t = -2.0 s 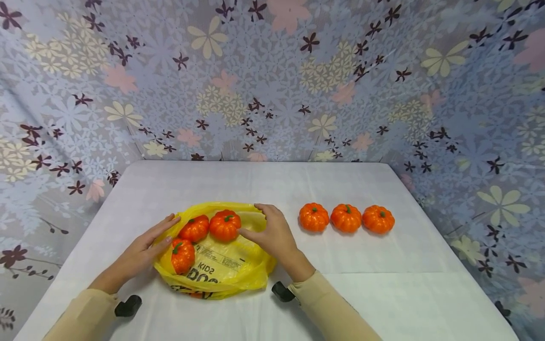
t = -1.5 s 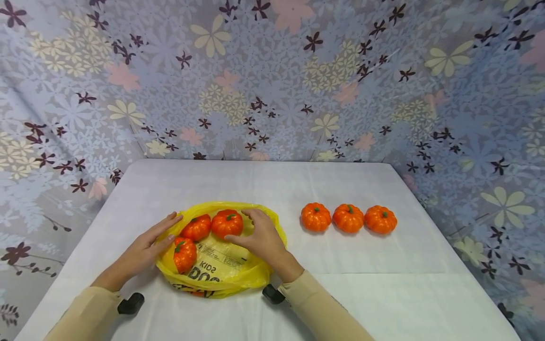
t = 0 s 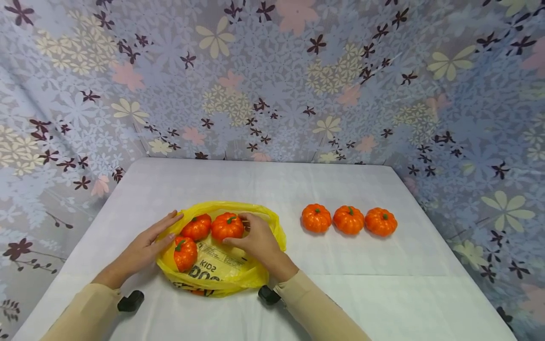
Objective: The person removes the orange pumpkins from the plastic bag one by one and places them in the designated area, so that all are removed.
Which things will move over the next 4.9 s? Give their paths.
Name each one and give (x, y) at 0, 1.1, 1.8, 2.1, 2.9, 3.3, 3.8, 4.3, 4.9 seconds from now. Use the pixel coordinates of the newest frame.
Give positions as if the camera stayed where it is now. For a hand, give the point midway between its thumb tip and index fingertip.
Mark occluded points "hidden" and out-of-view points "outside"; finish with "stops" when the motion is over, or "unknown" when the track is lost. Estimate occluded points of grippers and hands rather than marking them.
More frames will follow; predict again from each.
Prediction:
small orange pumpkin: (227, 227) (252, 218) (286, 227) (300, 232) (331, 246) (353, 253) (381, 258) (399, 260) (398, 260)
right hand: (238, 226) (263, 218) (297, 228) (312, 233) (343, 245) (364, 252) (392, 259) (411, 260) (415, 251)

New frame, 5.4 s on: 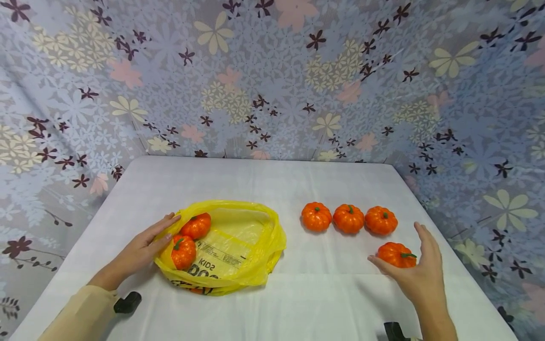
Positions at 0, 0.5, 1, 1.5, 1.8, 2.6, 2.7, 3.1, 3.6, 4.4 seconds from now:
right hand: (400, 237) (364, 229) (317, 225) (284, 228) (266, 228) (227, 234) (223, 236) (208, 243) (194, 249) (192, 254)

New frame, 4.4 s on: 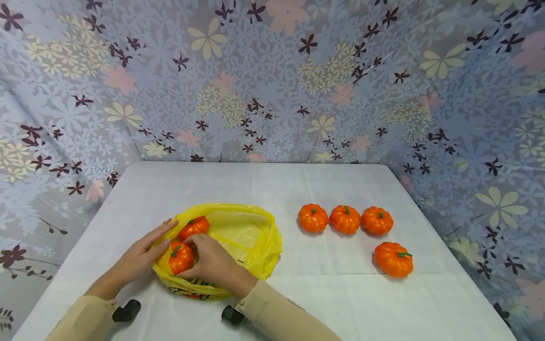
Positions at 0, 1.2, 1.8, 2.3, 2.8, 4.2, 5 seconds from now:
small orange pumpkin: (181, 259) (189, 259) (205, 245) (224, 239) (249, 235) (326, 246) (352, 254)
right hand: (188, 258) (199, 256) (216, 245) (234, 238) (259, 236) (334, 246) (359, 255)

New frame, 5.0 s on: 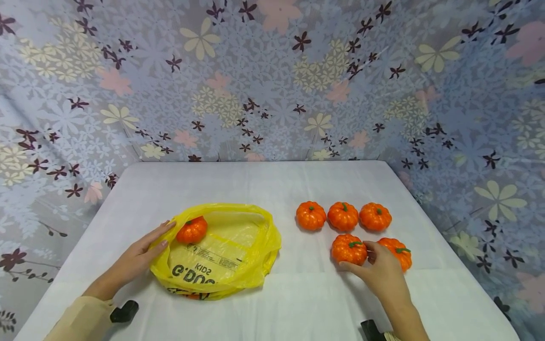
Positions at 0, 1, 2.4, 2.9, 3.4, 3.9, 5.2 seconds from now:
right hand: (357, 253) (359, 254) (314, 231) (287, 227) (267, 228) (257, 225) (228, 231)

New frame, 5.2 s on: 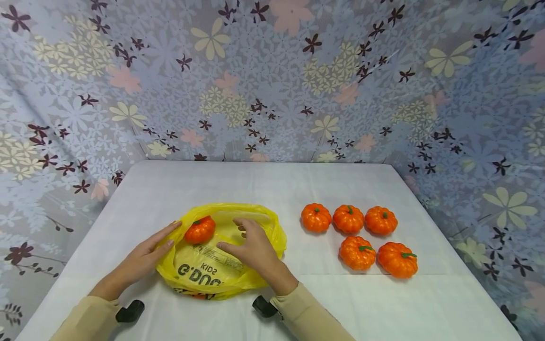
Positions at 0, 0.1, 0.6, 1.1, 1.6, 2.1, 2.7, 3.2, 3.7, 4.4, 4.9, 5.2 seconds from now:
small orange pumpkin: (200, 230) (200, 230) (200, 230) (200, 230) (201, 231) (203, 232) (209, 235) (224, 227) (252, 219) (290, 223) (311, 234) (317, 244)
right hand: (233, 231) (231, 231) (220, 233) (216, 229) (209, 230) (212, 233) (219, 235) (235, 227) (264, 220) (301, 224) (322, 236) (327, 244)

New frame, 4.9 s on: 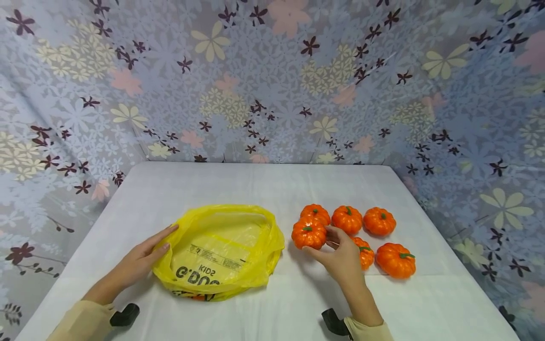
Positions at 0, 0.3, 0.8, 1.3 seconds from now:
small orange pumpkin: (309, 234) (315, 244) (315, 248) hidden
right hand: (320, 236) (325, 245) (325, 251) unknown

